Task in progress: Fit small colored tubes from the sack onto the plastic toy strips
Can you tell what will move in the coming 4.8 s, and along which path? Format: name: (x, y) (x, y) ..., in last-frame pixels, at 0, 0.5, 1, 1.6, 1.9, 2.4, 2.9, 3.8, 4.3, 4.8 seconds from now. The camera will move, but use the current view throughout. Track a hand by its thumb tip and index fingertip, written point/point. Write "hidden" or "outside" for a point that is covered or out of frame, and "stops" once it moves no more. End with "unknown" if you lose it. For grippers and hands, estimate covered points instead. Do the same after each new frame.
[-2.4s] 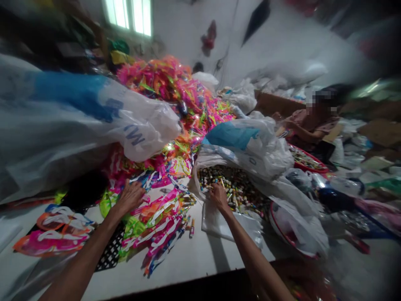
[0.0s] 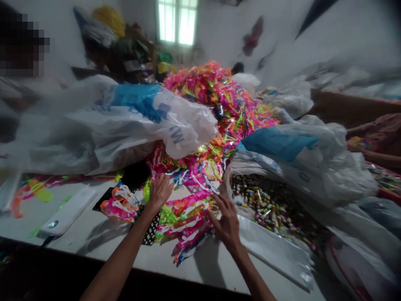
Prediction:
bunch of colorful toy strips: (188, 217) (191, 212) (204, 202) (198, 198) (198, 198) (198, 198) (198, 198) (198, 198) (198, 198) (195, 203)
blue and white toy strip: (172, 176) (172, 176) (182, 202) (195, 224) (199, 234) (199, 236) (200, 236) (203, 201) hidden hidden
small colored tube: hidden hidden hidden (240, 201) (220, 210) (219, 221) (220, 226) (222, 205) hidden hidden
left hand: (175, 184)/(172, 179) (163, 184)/(164, 176) (182, 198)/(185, 186) (209, 209)/(208, 208) (216, 220)/(215, 223) (215, 231)/(219, 230) (212, 234)/(219, 233) (189, 198)/(198, 188) (169, 194)/(174, 196) (196, 209)/(203, 206)
right hand: (207, 211)/(210, 196) (188, 225)/(192, 202) (213, 210)/(216, 195) (237, 202)/(235, 203) (222, 213)/(219, 217) (224, 221)/(219, 219) (226, 222)/(220, 224) (229, 207)/(224, 202) (216, 238)/(213, 223) (214, 216)/(219, 204)

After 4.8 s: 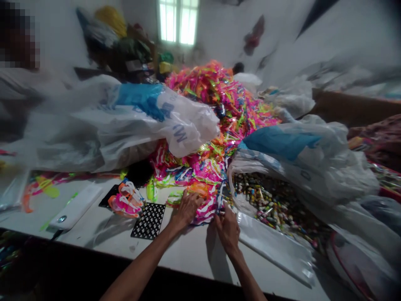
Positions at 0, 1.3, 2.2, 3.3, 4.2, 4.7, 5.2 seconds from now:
lime green and white toy strip: (154, 191) (163, 184) (208, 250) (203, 256) (210, 244) (198, 194) (193, 191)
small colored tube: hidden hidden (253, 193) (242, 202) (223, 235) (226, 201) hidden
left hand: (199, 206)/(206, 203) (170, 185)/(172, 181) (219, 229)/(214, 229) (222, 233)/(219, 237) (223, 238)/(218, 249) (202, 204)/(201, 189) (206, 206)/(203, 185)
right hand: (217, 213)/(221, 202) (207, 209)/(203, 198) (253, 197)/(253, 194) (243, 206)/(243, 212) (223, 231)/(227, 234) (224, 216)/(226, 202) (209, 214)/(207, 212)

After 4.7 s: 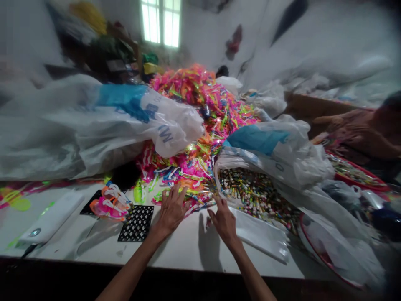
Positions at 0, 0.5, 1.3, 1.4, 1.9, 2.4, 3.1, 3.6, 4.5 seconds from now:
pink and white toy strip: hidden hidden hidden hidden (151, 174) (152, 174) (148, 182) (177, 223) (183, 217)
neon yellow toy strip: hidden hidden hidden hidden hidden hidden (152, 211) (179, 245) (172, 230)
left hand: (189, 201)/(187, 187) (194, 203)/(190, 183) (153, 183)/(156, 176) (155, 185)/(157, 180) (160, 180)/(158, 177) (163, 176)/(159, 175) (155, 193)/(156, 177) (177, 235)/(190, 222) (189, 220)/(191, 213)
right hand: (211, 210)/(212, 197) (197, 209)/(195, 209) (197, 213)/(198, 206) (197, 213)/(198, 207) (198, 212)/(197, 207) (198, 212)/(197, 206) (199, 212)/(198, 205) (205, 219)/(204, 209) (206, 239)/(201, 236)

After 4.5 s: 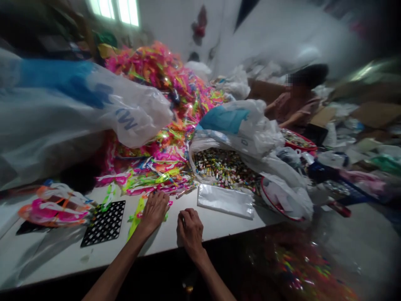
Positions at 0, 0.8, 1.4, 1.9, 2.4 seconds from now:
pink and white toy strip: (160, 203) (163, 194) (163, 233) (161, 238) (168, 243)
small colored tube: hidden (217, 175) (188, 197) (186, 206) (189, 225)
left hand: (166, 205)/(169, 198) (170, 196)/(172, 197) (184, 212)/(184, 211) (184, 221)/(185, 220) (190, 224)/(187, 235)
right hand: (183, 217)/(179, 216) (215, 178)/(215, 182) (190, 196)/(191, 190) (189, 202)/(190, 200) (189, 215)/(193, 214)

